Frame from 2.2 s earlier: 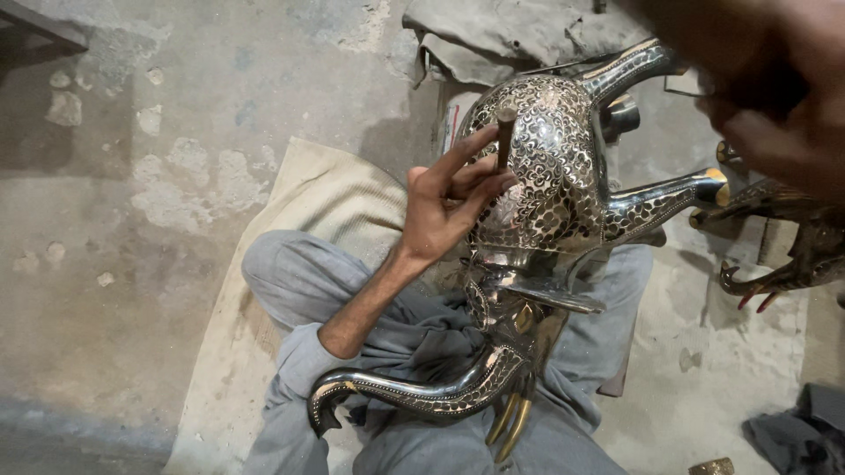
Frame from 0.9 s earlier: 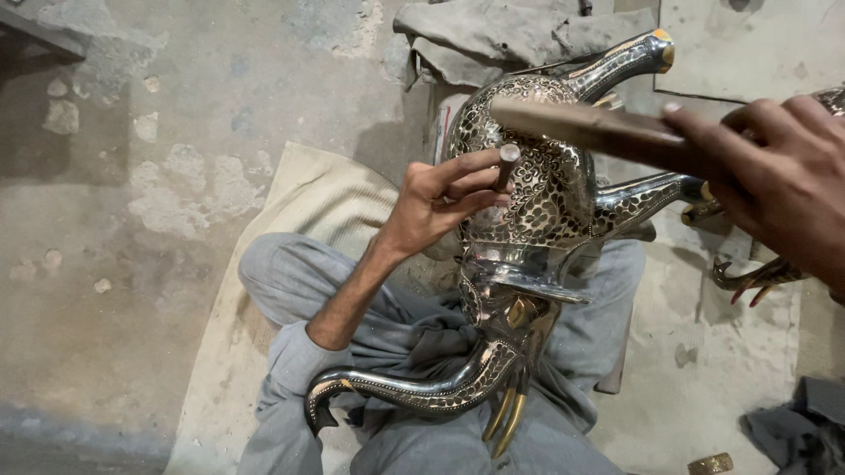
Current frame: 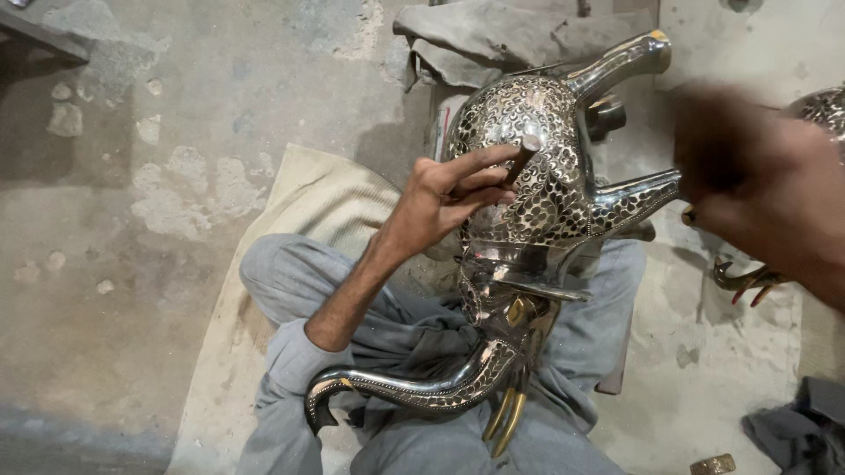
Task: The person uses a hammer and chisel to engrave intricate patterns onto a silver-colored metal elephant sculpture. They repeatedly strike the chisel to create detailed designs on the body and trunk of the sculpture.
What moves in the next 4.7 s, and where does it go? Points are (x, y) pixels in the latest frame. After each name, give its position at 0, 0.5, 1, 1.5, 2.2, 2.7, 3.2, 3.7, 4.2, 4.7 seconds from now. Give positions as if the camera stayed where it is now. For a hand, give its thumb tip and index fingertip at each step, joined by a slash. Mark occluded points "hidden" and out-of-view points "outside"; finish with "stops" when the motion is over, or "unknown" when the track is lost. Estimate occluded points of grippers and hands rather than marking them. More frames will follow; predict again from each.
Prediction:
small metal chisel: (520, 161) (505, 167) (500, 160) (500, 159) (508, 155) (510, 156) (512, 159) (512, 160) (513, 159) (501, 157)
wooden stick mallet: (720, 139) (629, 127) (623, 119) (750, 63) (646, 99) (644, 109) (642, 122) (631, 123) (632, 129) (691, 117)
left hand: (501, 194)/(514, 151) (498, 192)/(505, 150) (495, 193)/(500, 144) (495, 192)/(497, 141) (498, 189)/(501, 144) (500, 190)/(502, 142) (501, 194)/(505, 146) (502, 194)/(507, 144) (503, 193)/(508, 146) (499, 188)/(503, 139)
right hand: (685, 156)/(682, 103) (716, 180)/(707, 106) (732, 164)/(717, 108) (750, 148)/(740, 71) (762, 143)/(724, 83) (770, 151)/(744, 99) (766, 152)/(746, 102) (753, 159)/(725, 102) (747, 173)/(726, 112) (741, 211)/(762, 131)

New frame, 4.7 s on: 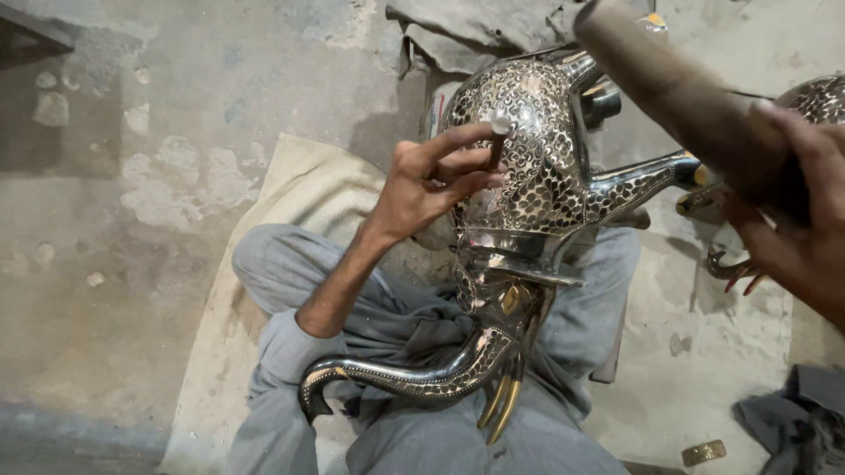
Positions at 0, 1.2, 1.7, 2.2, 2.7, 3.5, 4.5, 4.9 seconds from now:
small metal chisel: (496, 146) (533, 178) (513, 167) (513, 164) (513, 167) (520, 167) stops
wooden stick mallet: (687, 106) (633, 157) (687, 134) (641, 134) (746, 118) (782, 100) (661, 133) (717, 154)
left hand: (494, 178)/(498, 128) (506, 200)/(533, 165) (498, 192)/(513, 154) (498, 192)/(511, 147) (497, 195)/(510, 152) (499, 192)/(516, 152) stops
right hand: (735, 200)/(757, 119) (726, 192)/(722, 138) (725, 207)/(740, 127) (734, 204)/(728, 140) (751, 198)/(736, 137) (762, 175)/(767, 112) (758, 202)/(746, 145) (756, 194)/(751, 139)

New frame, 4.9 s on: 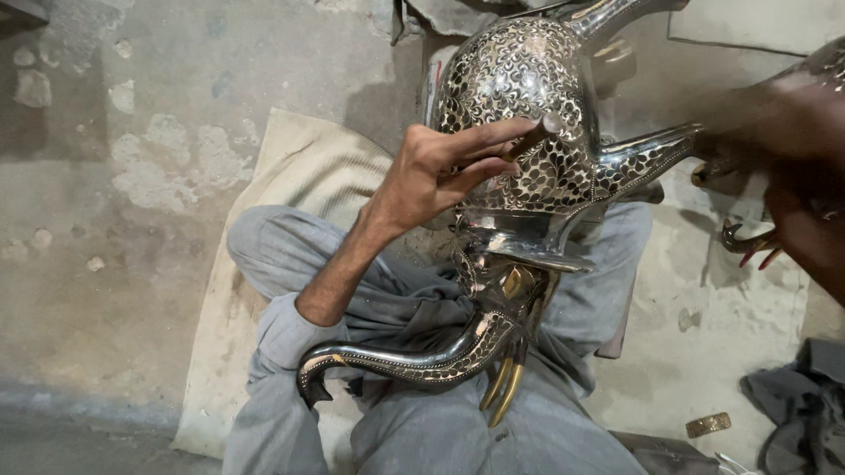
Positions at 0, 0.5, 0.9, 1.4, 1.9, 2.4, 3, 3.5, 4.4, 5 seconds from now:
small metal chisel: (531, 140) (530, 142) (528, 144) (510, 139) (526, 159) (532, 162) (532, 160) (522, 157) (527, 154) (541, 153)
wooden stick mallet: (739, 119) (818, 89) (674, 127) (749, 97) (650, 154) (785, 174) (649, 171) (667, 142) (669, 137) (762, 121)
left hand: (507, 170)/(526, 126) (505, 170)/(522, 131) (503, 172)/(520, 130) (496, 168)/(505, 118) (498, 176)/(522, 142) (504, 180)/(531, 151) (505, 183)/(533, 151) (501, 176)/(520, 143) (504, 175)/(525, 138) (510, 179)/(532, 139)
right hand: (780, 162)/(779, 101) (773, 181)/(756, 122) (773, 176)/(786, 111) (757, 205)/(800, 119) (728, 215)/(732, 141) (741, 190)/(743, 173) (734, 214)/(746, 160) (720, 219)/(735, 138) (777, 193)/(785, 123) (787, 196)/(798, 129)

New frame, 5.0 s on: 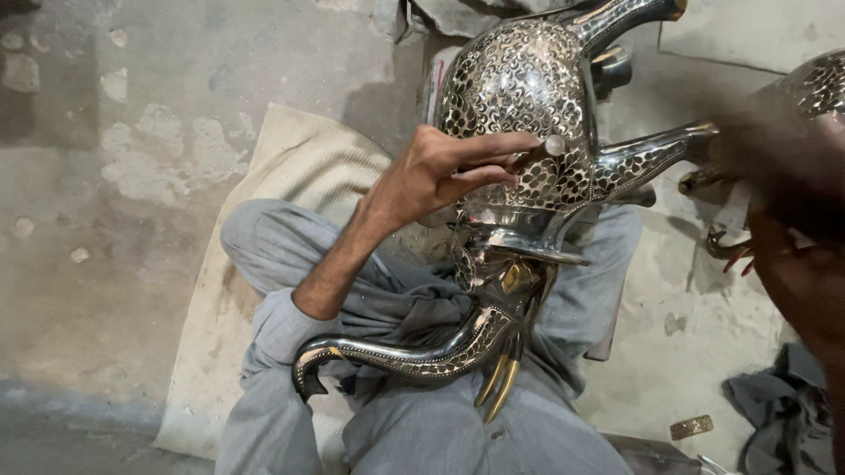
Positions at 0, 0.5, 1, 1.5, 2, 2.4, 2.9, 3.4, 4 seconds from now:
small metal chisel: (536, 156) (537, 158) (527, 161) (519, 166) stops
wooden stick mallet: (746, 132) (691, 142) (651, 149) (632, 155) (639, 168) (684, 164) (637, 168) (649, 141) (627, 158)
left hand: (506, 181)/(528, 142) (506, 181)/(529, 146) (497, 180)/(522, 148) (492, 184)/(515, 151) (494, 181)/(516, 150) (498, 188)/(520, 152) (501, 201)/(514, 163) stops
right hand: (769, 205)/(780, 141) (744, 199)/(757, 138) (740, 199)/(759, 134) (732, 196)/(744, 137) (727, 213)/(725, 170) (741, 231)/(746, 160) (720, 237)/(709, 167) (741, 215)/(746, 131) (714, 204)/(736, 118)

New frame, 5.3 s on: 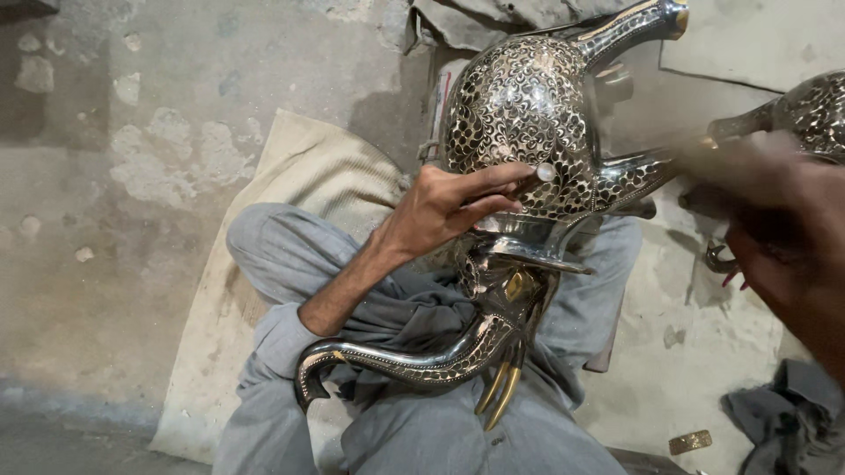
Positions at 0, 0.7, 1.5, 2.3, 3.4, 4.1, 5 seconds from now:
small metal chisel: (531, 182) (529, 179) (533, 175) (523, 174) (541, 188) (541, 190) (545, 196)
wooden stick mallet: (733, 172) (657, 163) (773, 128) (665, 169) (739, 194) (667, 213) (688, 240)
left hand: (507, 207)/(524, 170) (511, 202)/(527, 164) (512, 204)/(528, 164) (509, 194)/(526, 160) (512, 207)/(537, 176) (511, 207)/(540, 179) (514, 212)/(545, 187)
right hand: (739, 219)/(761, 141) (756, 224)/(748, 154) (754, 203)/(727, 160) (759, 224)/(754, 149) (745, 257)/(782, 187) (731, 265)/(761, 204) (724, 276)/(753, 236)

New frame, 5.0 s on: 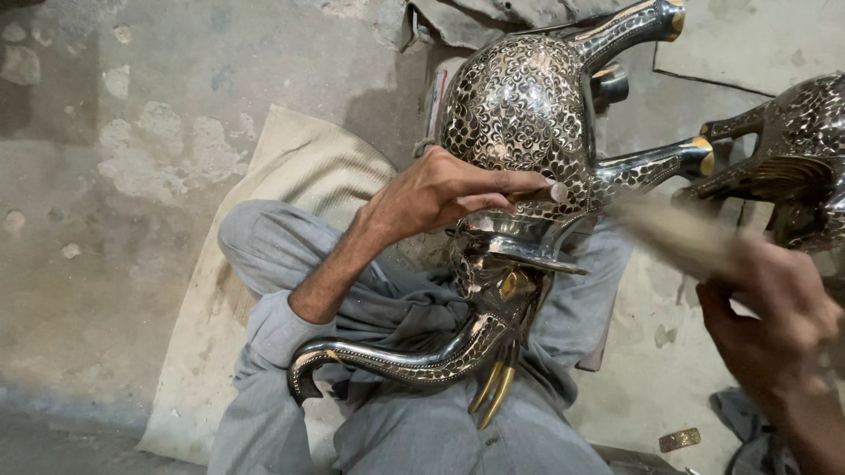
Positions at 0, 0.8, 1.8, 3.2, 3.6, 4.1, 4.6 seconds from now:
small metal chisel: (540, 195) (542, 195) (545, 191) (545, 174) (546, 177) stops
wooden stick mallet: (680, 240) (664, 235) (659, 208) (744, 148) (657, 168) (652, 176) (649, 182)
left hand: (508, 211)/(539, 186) (509, 210)/(540, 184) (517, 201)/(549, 172) (516, 196)/(542, 165) (518, 197)/(546, 164) (518, 200)/(547, 167) (515, 203)/(545, 172)
right hand: (714, 277)/(743, 237) (705, 274)/(721, 238) (733, 268)/(734, 200) (737, 236)/(771, 181) (729, 230)/(755, 163) (731, 224)/(742, 170) (725, 219)/(743, 168)

